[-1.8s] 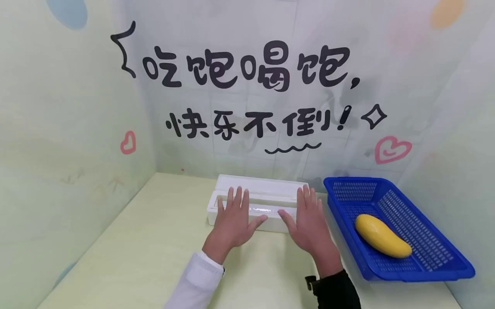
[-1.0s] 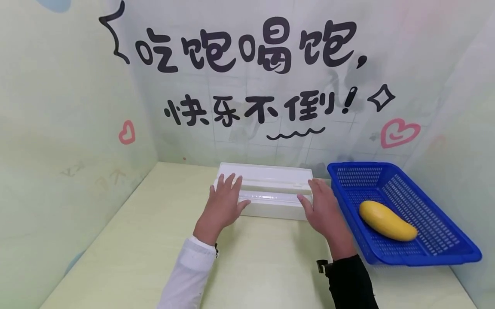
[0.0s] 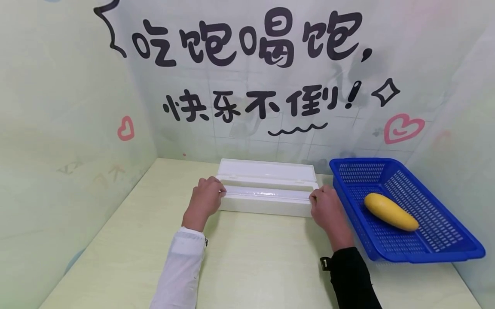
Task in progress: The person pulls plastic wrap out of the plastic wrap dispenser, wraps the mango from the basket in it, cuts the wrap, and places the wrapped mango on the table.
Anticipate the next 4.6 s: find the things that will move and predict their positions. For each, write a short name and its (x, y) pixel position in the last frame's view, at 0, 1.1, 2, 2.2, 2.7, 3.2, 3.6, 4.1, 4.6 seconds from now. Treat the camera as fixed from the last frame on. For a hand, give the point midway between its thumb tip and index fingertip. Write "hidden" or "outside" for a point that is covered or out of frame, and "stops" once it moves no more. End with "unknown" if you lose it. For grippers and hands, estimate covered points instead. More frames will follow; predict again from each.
clear plastic wrap sheet: (266, 194) (267, 193) (268, 193) (269, 192) (269, 189) (269, 189) (270, 187) (270, 185) (271, 182)
left hand: (219, 194) (219, 183) (220, 185) (219, 182) (218, 179) (218, 175) (217, 173) (217, 168) (216, 163)
right hand: (304, 197) (307, 189) (311, 184) (310, 183) (308, 185) (312, 181) (313, 179) (315, 175) (317, 170)

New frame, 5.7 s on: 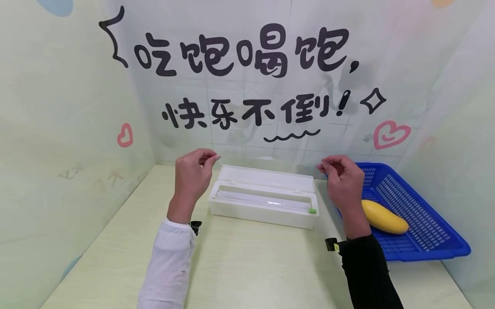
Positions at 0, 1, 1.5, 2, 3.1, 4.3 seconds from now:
clear plastic wrap sheet: (268, 179) (269, 173) (269, 170) (269, 167) (265, 224) (259, 260)
left hand: (211, 156) (207, 142) (203, 137) (199, 132) (194, 241) outside
right hand: (317, 160) (324, 145) (328, 138) (334, 132) (324, 254) outside

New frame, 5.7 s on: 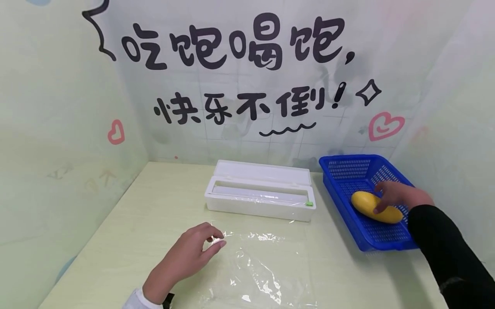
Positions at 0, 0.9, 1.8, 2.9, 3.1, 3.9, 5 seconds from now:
yellow mango: (376, 208) (374, 208) (374, 208) (377, 195) (380, 191) (384, 182) (340, 189)
right hand: (366, 201) (363, 206) (363, 203) (364, 190) (366, 186) (362, 180) (323, 183)

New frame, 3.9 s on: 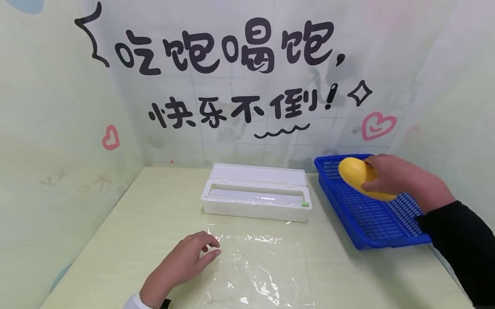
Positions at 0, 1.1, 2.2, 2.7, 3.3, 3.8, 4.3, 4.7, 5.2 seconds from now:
yellow mango: (367, 179) (326, 183) (283, 201) (265, 216) (256, 227) (254, 230) stops
left hand: (214, 250) (213, 252) (213, 252) (212, 255) (210, 275) (204, 296) (196, 302) (190, 300) (192, 285)
right hand: (355, 179) (317, 184) (275, 201) (257, 215) (249, 226) (248, 229) stops

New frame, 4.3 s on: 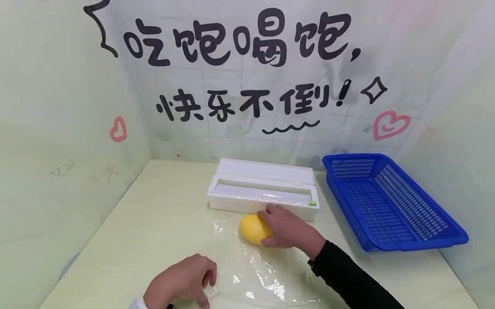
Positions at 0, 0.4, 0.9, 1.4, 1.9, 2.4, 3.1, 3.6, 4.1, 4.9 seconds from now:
clear plastic wrap sheet: (261, 260) (261, 259) (262, 259) (264, 252) (267, 239) (275, 238) (277, 240) stops
left hand: (201, 297) (194, 294) (197, 280) (216, 240) (249, 204) (268, 201) (267, 208) (265, 209) (254, 213) (251, 232)
right hand: (254, 228) (253, 228) (252, 227) (253, 225) (256, 221) (271, 215) (286, 223) (297, 237) (316, 283) (310, 281)

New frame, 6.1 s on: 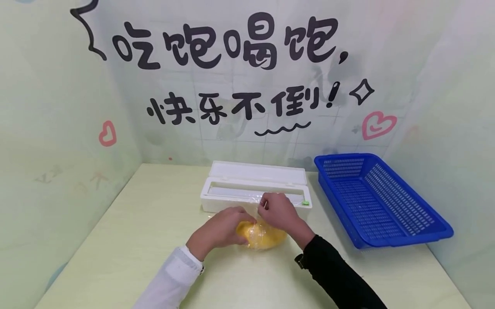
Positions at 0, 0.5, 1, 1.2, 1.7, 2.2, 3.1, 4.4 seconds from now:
yellow mango: (261, 233) (260, 234) (261, 234) (260, 233) (259, 233) (258, 229) (260, 220) (259, 219)
clear plastic wrap sheet: (260, 227) (259, 229) (260, 229) (259, 229) (259, 228) (259, 226) (260, 217) (260, 214)
left hand: (244, 233) (243, 232) (244, 232) (246, 230) (246, 234) (246, 228) (251, 220) (250, 219)
right hand: (256, 209) (253, 212) (251, 218) (253, 220) (255, 216) (254, 233) (255, 219) (256, 217)

